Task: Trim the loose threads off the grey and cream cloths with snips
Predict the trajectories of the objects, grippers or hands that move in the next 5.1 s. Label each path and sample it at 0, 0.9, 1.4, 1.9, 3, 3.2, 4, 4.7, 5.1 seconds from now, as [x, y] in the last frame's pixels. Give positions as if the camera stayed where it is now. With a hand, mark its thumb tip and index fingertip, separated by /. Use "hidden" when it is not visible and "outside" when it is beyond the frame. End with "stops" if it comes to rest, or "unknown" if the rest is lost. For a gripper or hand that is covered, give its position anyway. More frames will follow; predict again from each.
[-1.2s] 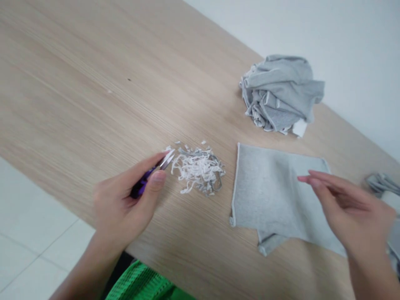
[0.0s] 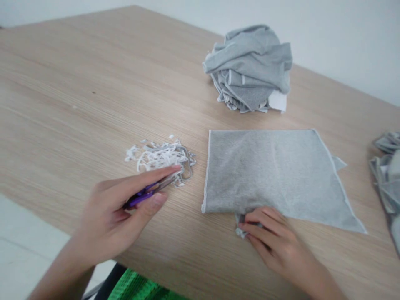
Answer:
purple thread snips: [150, 191] [261, 219] [262, 220] [264, 221] [264, 220] stops
grey cloth with white seams: [275, 175] [289, 175] [287, 172] stops
left hand: [165, 190]/[177, 171] [270, 229]/[276, 209] [267, 230]/[271, 209] [268, 229]/[271, 210] [267, 228]/[270, 212] [267, 231]/[267, 211] [267, 229]/[275, 215] [268, 229]/[273, 219] [265, 227]/[266, 215]
right hand: [250, 236]/[237, 230] [272, 222]/[274, 219] [273, 222]/[274, 218] [271, 224]/[274, 218] [270, 224]/[273, 221] [270, 223]/[273, 220] [270, 224]/[273, 217] [270, 223]/[269, 220] [270, 225]/[270, 221]

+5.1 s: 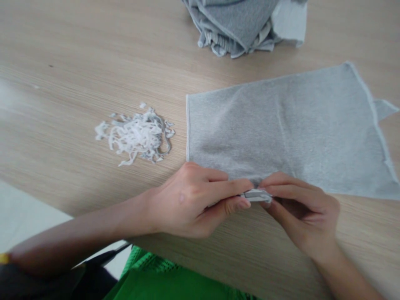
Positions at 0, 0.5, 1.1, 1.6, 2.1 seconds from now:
purple thread snips: [245, 196] [234, 187] [198, 154] [163, 165] [133, 168]
grey cloth with white seams: [289, 132] [291, 132] [285, 137] [268, 141] [268, 141]
left hand: [247, 204]/[254, 189] [242, 193]/[247, 182] [218, 160]/[223, 146] [175, 168]/[190, 153] [145, 172]/[159, 149]
right hand: [261, 199]/[258, 197] [259, 197]/[253, 195] [251, 212]/[239, 202] [341, 228]/[344, 214] [332, 225]/[328, 217]

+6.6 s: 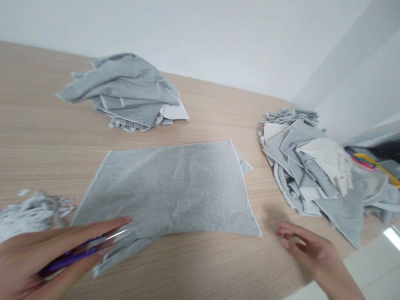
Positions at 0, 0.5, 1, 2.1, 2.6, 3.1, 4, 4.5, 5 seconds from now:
purple thread snips: hidden hidden [176, 237] [229, 203] [223, 195] [223, 189] [225, 198] [226, 200] [227, 201]
grey cloth with white seams: [175, 189] [174, 190] [175, 187] [172, 182] [169, 182] [172, 179] [173, 175] stops
right hand: [280, 238]/[275, 226] [261, 234]/[261, 247] [260, 221]/[255, 236] [264, 200]/[259, 215] [236, 205]/[236, 203] [243, 199]/[241, 202] [240, 207]/[243, 197] stops

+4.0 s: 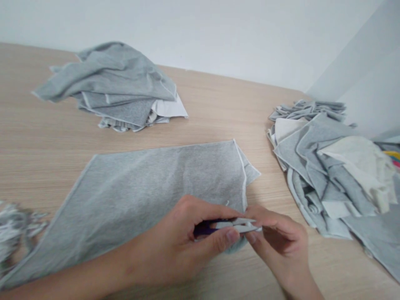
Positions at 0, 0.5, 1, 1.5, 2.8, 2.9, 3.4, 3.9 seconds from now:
purple thread snips: [222, 227] [224, 229] [225, 228] [225, 230] [118, 271] [109, 283] outside hidden
grey cloth with white seams: [159, 187] [160, 189] [161, 190] [161, 190] [155, 202] [155, 204] [152, 205] [152, 205]
left hand: [245, 240]/[253, 239] [244, 243]/[230, 255] [239, 243]/[230, 252] [239, 241]/[230, 253] [123, 287]/[149, 250] [113, 297]/[141, 255] outside/[89, 289] unknown
right hand: [243, 235]/[248, 227] [246, 235]/[249, 231] [246, 235]/[248, 228] [246, 233]/[248, 229] [266, 285]/[264, 272] [261, 297]/[260, 283] outside/[238, 297] [15, 294]/outside

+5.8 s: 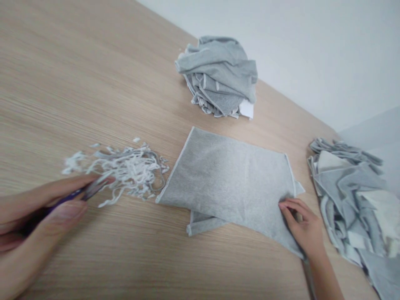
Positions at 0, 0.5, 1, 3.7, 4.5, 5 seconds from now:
purple thread snips: hidden [75, 200] [70, 199] [60, 208] [55, 207] [75, 205]
right hand: [282, 208]/[281, 207] [222, 173]/[221, 178] [161, 161]/[139, 169] [198, 156]/[197, 162] [144, 158]/[130, 160] [275, 198]/[273, 192]

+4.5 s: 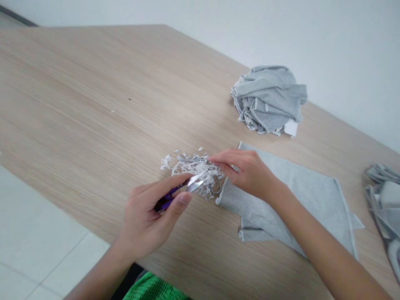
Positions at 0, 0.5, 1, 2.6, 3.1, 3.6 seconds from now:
purple thread snips: [180, 190] [176, 191] hidden [170, 190] [177, 189] [181, 190]
left hand: [189, 190]/[195, 178] [183, 193]/[182, 178] unknown
right hand: [219, 164]/[209, 164] [327, 224]/[324, 217] [314, 230]/[311, 227] [316, 233]/[313, 231] [325, 231]/[322, 233] [292, 187]/[289, 192]

